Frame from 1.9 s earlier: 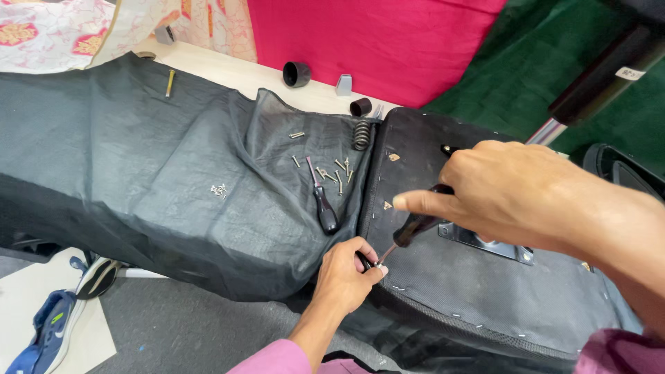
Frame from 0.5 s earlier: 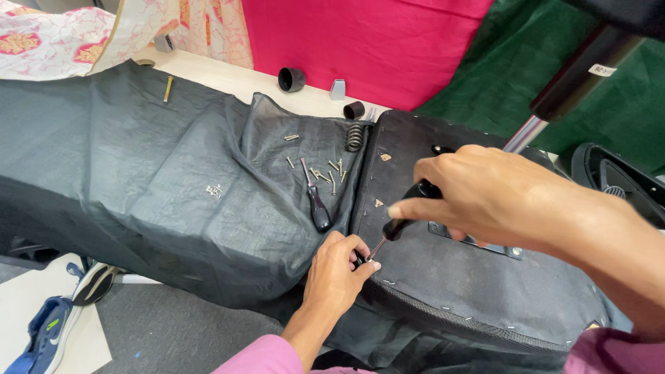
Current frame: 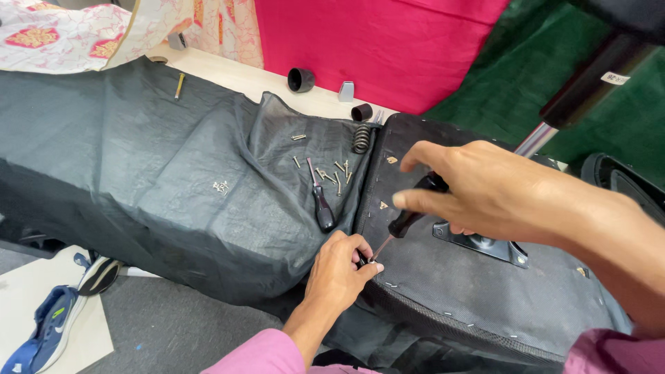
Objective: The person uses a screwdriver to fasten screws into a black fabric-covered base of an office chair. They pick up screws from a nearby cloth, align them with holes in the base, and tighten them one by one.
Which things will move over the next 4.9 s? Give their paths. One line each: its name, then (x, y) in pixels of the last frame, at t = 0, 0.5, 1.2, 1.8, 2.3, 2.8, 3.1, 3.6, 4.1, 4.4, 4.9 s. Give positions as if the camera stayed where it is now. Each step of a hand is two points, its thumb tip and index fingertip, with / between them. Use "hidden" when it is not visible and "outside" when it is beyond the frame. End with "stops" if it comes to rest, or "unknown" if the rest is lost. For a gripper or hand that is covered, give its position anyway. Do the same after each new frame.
left hand: (380, 270)/(367, 259) (384, 274)/(366, 259) (384, 272)/(364, 260) (384, 274)/(364, 260) (384, 273)/(358, 225) stops
right hand: (426, 223)/(404, 179) (402, 222)/(420, 203) (412, 233)/(433, 200) (428, 229)/(403, 191) (423, 213)/(422, 198) (405, 210)/(444, 203) (428, 215)/(425, 193) (434, 225)/(397, 176) (438, 222)/(411, 193) (408, 221)/(402, 188) (424, 210)/(436, 205)

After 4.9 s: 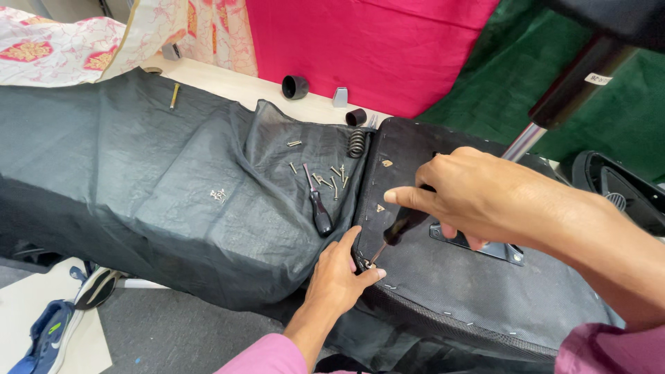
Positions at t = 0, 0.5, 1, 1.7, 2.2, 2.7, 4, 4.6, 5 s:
right hand: (420, 212)/(432, 207) (386, 234)/(387, 190) (402, 227)/(421, 216) (431, 222)/(408, 202) (409, 214)/(419, 203) (362, 212)/(367, 175) (405, 213)/(424, 213) (409, 216)/(424, 208) (407, 223)/(400, 214)

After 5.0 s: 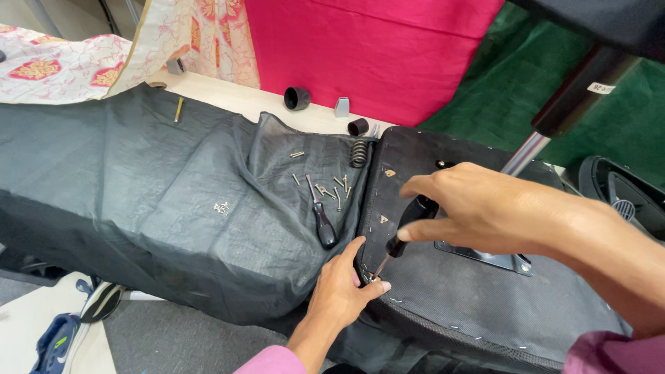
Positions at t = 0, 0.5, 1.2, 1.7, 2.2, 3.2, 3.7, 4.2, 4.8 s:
black-handled screwdriver: (403, 235) (400, 242) (399, 242) (405, 205) (413, 235) (439, 226) (478, 194) (479, 167) (444, 155)
silver screw: hidden hidden hidden hidden hidden (360, 191) (383, 217) (395, 212) (391, 206)
left hand: (385, 290)/(357, 237) (386, 290)/(357, 238) (384, 287)/(355, 236) (373, 254)/(348, 234) (336, 210)/(345, 196) (360, 193)/(358, 188) (383, 206)/(383, 204) (393, 209)/(392, 202) (393, 208)/(389, 201)
right hand: (411, 235)/(403, 226) (390, 222)/(435, 231) (399, 225)/(417, 229) (420, 214)/(432, 218) (434, 254)/(440, 257) (471, 229)/(461, 232) (518, 184)/(503, 194) (500, 144)/(495, 146) (448, 134)/(449, 129)

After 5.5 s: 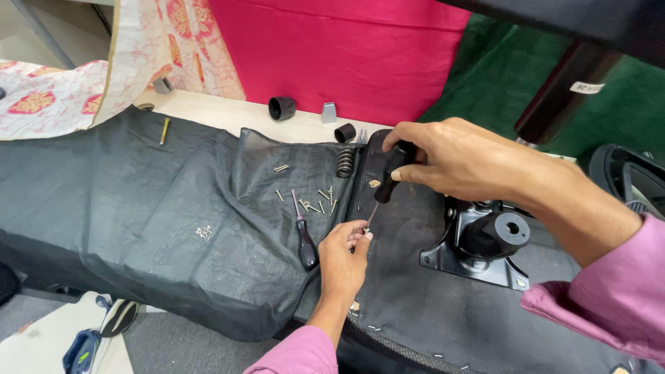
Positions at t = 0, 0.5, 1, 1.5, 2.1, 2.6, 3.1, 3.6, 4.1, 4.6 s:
black-handled screwdriver: (389, 183) (373, 180) (372, 183) (370, 185) (379, 190) (387, 181) (409, 176) (394, 182) (388, 184) (388, 184)
left hand: (369, 234)/(366, 222) (366, 236)/(362, 227) (366, 233)/(361, 231) (365, 234)/(362, 231) (367, 238)/(360, 217) (361, 236)/(353, 212) (361, 233)/(358, 223) stops
right hand: (387, 175)/(388, 143) (369, 175)/(351, 151) (362, 175)/(381, 154) (362, 175)/(366, 155) (382, 182)/(380, 160) (395, 169)/(395, 149) (420, 161)/(421, 142) (399, 172)/(398, 152) (390, 176)/(386, 151) (381, 181)/(375, 144)

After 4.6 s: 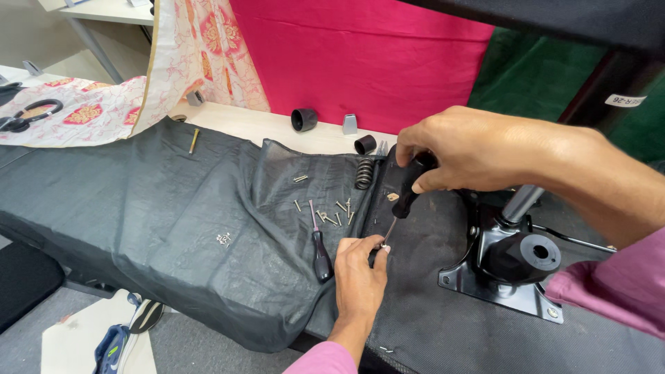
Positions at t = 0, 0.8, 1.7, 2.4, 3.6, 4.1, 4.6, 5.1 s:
black-handled screwdriver: (406, 198) (394, 197) (393, 203) (395, 203) (392, 202) (401, 201) (407, 198) (382, 197)
right hand: (398, 195)/(393, 157) (375, 185)/(398, 160) (387, 201)/(411, 172) (373, 205)/(375, 171) (386, 187)/(425, 179) (399, 189)/(445, 190) (382, 187)/(400, 156) (369, 192)/(371, 160)

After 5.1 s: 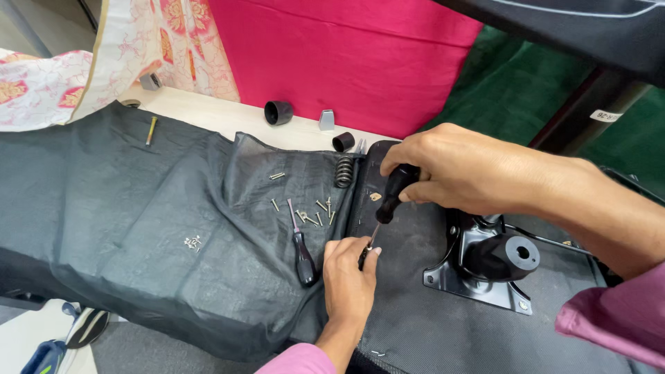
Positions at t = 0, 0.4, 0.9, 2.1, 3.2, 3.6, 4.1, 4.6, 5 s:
right hand: (379, 200)/(376, 166) (393, 198)/(387, 164) (429, 201)/(382, 181) (387, 208)/(388, 177) (381, 207)/(376, 173) (388, 189)/(388, 177) (404, 197)/(393, 173) (405, 186)/(401, 172) (388, 193)/(401, 178)

